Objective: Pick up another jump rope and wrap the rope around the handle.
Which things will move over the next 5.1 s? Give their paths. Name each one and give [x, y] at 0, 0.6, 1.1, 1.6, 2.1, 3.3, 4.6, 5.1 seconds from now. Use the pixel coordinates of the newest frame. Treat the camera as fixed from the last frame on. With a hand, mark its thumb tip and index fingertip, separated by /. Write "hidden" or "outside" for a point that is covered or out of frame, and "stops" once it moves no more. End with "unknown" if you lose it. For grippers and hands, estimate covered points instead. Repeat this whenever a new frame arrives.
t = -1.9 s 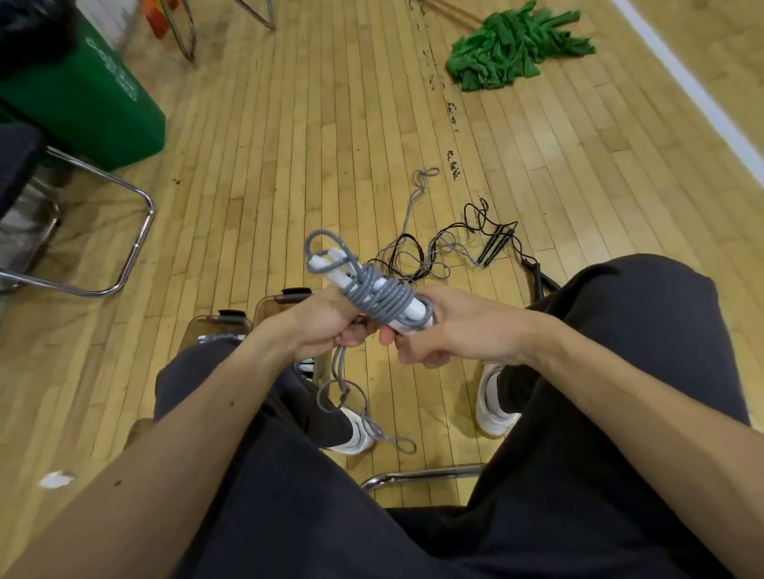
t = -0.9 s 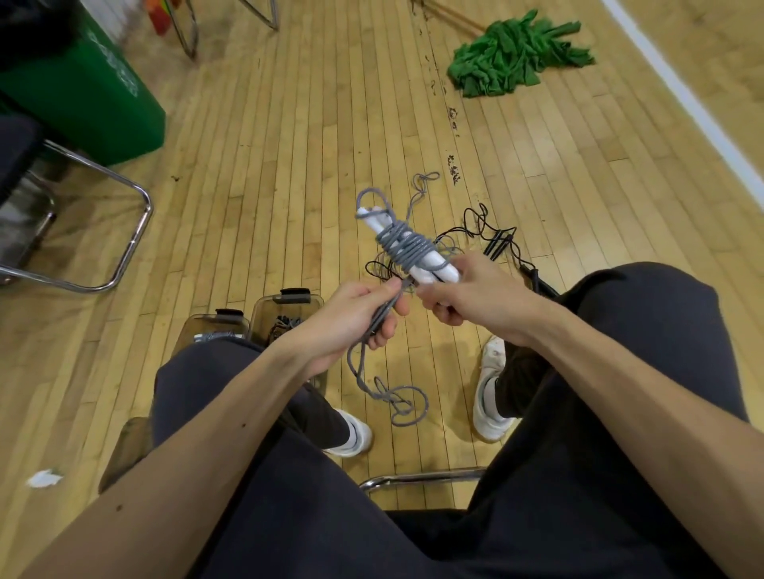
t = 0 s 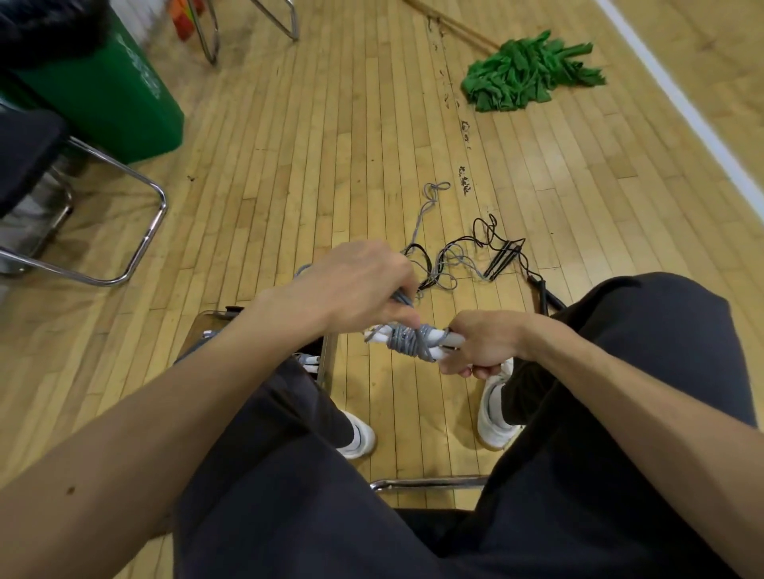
gray jump rope with white handles: [411, 340] [389, 367] [395, 302] [417, 271] [420, 281] [394, 351] [429, 244] [429, 253]
left hand: [434, 322]/[405, 302] [432, 311]/[397, 294] [390, 317]/[395, 310] [425, 311]/[405, 349] [417, 325]/[394, 336] [435, 304]/[403, 257] [413, 302]/[422, 306] [410, 296]/[400, 308]
right hand: [441, 366]/[451, 367] [420, 392]/[436, 383] [405, 342]/[424, 334] [422, 303]/[436, 318] [432, 312]/[442, 320] [422, 376]/[433, 375] [429, 277]/[429, 283] [433, 286]/[436, 291]

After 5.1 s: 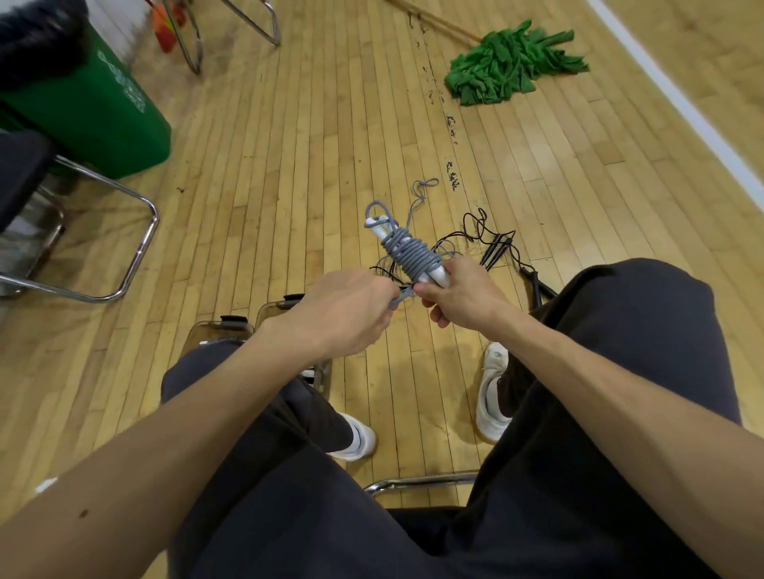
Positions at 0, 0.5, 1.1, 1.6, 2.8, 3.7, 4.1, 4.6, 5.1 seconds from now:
gray jump rope with white handles: [409, 253] [414, 316] [385, 354] [373, 353] [407, 285] [390, 367] [386, 301] [406, 259] [344, 269]
left hand: [391, 297]/[382, 310] [402, 296]/[391, 298] [404, 304]/[408, 298] [404, 295]/[384, 300] [394, 305]/[365, 310] [429, 309]/[415, 304] [381, 278]/[379, 283] [394, 298]/[405, 294] [365, 235]/[376, 266]
right hand: [416, 286]/[420, 290] [411, 345]/[425, 349] [374, 379]/[403, 386] [380, 383]/[410, 394] [419, 325]/[430, 316] [390, 405]/[425, 384] [395, 314]/[409, 346] [402, 271]/[429, 302] [341, 294]/[392, 266]

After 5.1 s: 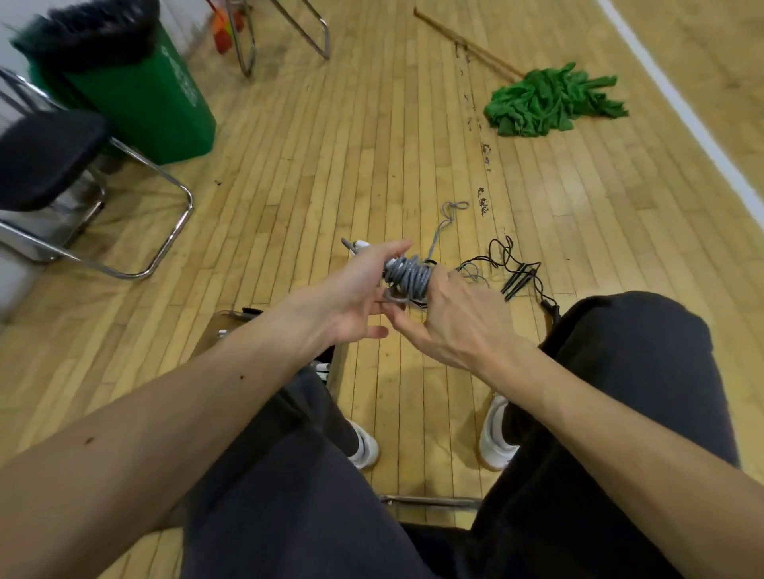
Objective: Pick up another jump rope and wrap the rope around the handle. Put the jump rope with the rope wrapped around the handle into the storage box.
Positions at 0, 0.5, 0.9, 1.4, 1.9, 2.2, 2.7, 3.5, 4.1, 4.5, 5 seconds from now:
gray jump rope with white handles: [405, 276] [117, 281] [137, 341] [205, 361] [203, 356] [205, 329] hidden hidden hidden hidden hidden
black jump rope with thick black handles: [550, 313] [550, 313] [550, 313] [550, 313] [550, 313] [550, 313] [550, 313] [544, 293] [598, 6] [491, 6] [411, 275]
left hand: [412, 247]/[417, 278] [172, 285]/[181, 288] [173, 338]/[182, 342] [226, 364]/[231, 371] [210, 370]/[207, 372] [318, 253]/[322, 258] [527, 288]/[523, 291] [554, 303]/[545, 306] outside/[584, 1] [521, 30]/[444, 77] [438, 226]/[427, 228]
right hand: [382, 301]/[431, 280] [164, 270]/[210, 309] [173, 327]/[208, 350] [225, 362]/[233, 359] [220, 362]/[230, 350] [324, 273]/[338, 284] [574, 308]/[572, 312] [534, 319]/[541, 308] [527, 97]/[536, 102] [427, 167]/[440, 183] [386, 296]/[403, 303]

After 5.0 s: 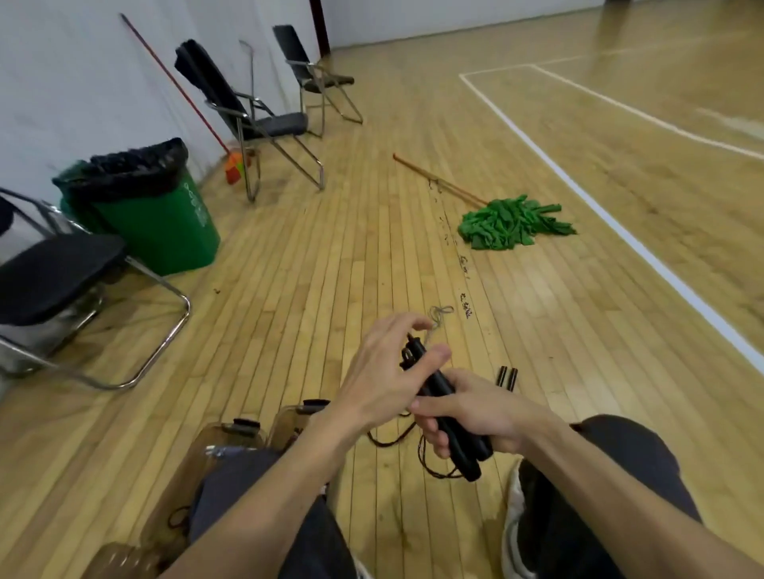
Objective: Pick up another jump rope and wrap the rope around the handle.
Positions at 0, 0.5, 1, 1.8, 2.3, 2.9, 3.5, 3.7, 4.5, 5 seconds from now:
black jump rope with thick black handles: [442, 400] [432, 458] [416, 444] [436, 416] [412, 469] [382, 469] [383, 444] [398, 411] [439, 371] [417, 409]
left hand: [446, 347]/[435, 346] [420, 395]/[411, 413] [374, 365]/[405, 406] [417, 436]/[423, 424] [427, 456]/[422, 441] [442, 464]/[424, 441] [450, 401]/[431, 423] [436, 381]/[435, 421] [458, 411]/[429, 435] [441, 406]/[425, 401]
right hand: [404, 409]/[420, 416] [410, 480]/[409, 479] [397, 481]/[403, 477] [437, 450]/[440, 441] [435, 493]/[433, 488] [414, 505]/[433, 488] [426, 451]/[452, 475] [444, 414]/[465, 449] [464, 372]/[476, 411] [439, 406]/[462, 444]

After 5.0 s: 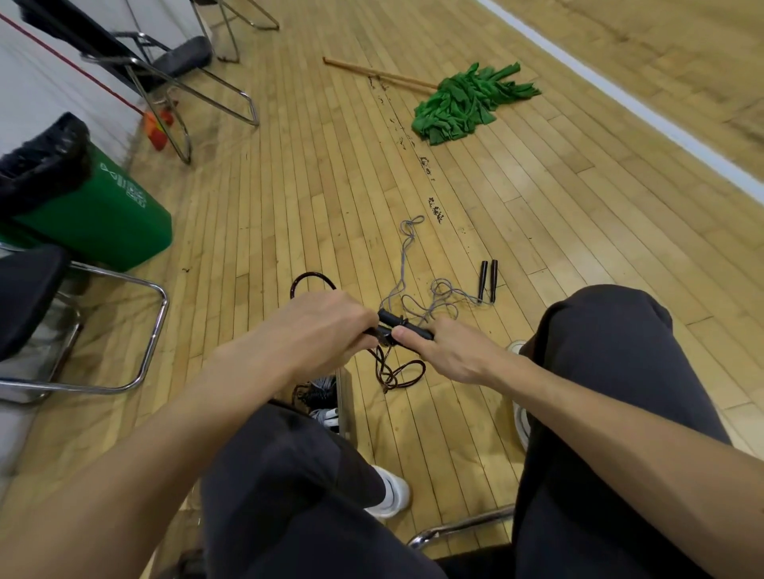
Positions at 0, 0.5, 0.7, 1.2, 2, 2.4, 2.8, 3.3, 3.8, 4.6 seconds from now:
black jump rope with thick black handles: [398, 330] [380, 375] [376, 385] [381, 349] [432, 282] [421, 287] [418, 292] [423, 304] [409, 380] [398, 419]
left hand: [384, 331]/[371, 329] [388, 334]/[373, 331] [394, 339]/[378, 336] [389, 307]/[388, 331] [408, 305]/[411, 322] [406, 313]/[405, 316] [404, 325]/[400, 326] [381, 340]/[380, 337] [389, 349]/[376, 343] [405, 367]/[393, 367]
right hand: [392, 328]/[426, 356] [379, 373]/[421, 393] [376, 382]/[416, 399] [380, 337]/[403, 382] [436, 255]/[424, 314] [424, 266]/[422, 318] [410, 326]/[417, 318] [425, 328]/[434, 318] [425, 415]/[432, 410] [426, 444]/[430, 435]

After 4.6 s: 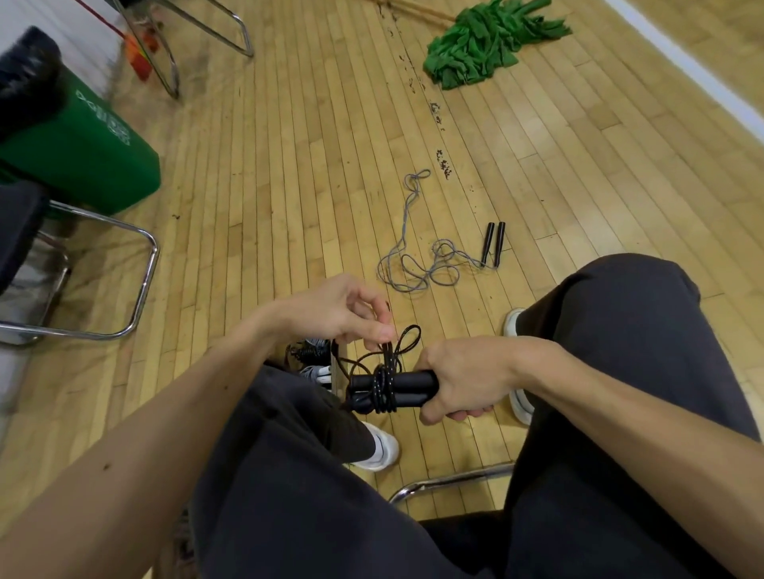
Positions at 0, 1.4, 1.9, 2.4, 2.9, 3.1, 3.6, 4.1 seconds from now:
black jump rope with thick black handles: [394, 389] [421, 266] [431, 283] [419, 358] [402, 389] [400, 396] [388, 358] [396, 312]
left hand: [404, 336]/[391, 335] [404, 331]/[404, 359] [412, 314]/[390, 314] [420, 323]/[400, 313] [421, 334]/[402, 330] [416, 341]/[402, 334] [390, 335]/[392, 353] [385, 314]/[394, 346]
right hand: [422, 416]/[427, 407] [416, 303]/[432, 299] [431, 313]/[441, 307] [433, 392]/[441, 388] [425, 419]/[436, 411] [421, 426]/[435, 420] [407, 400]/[412, 400] [411, 367]/[395, 355]

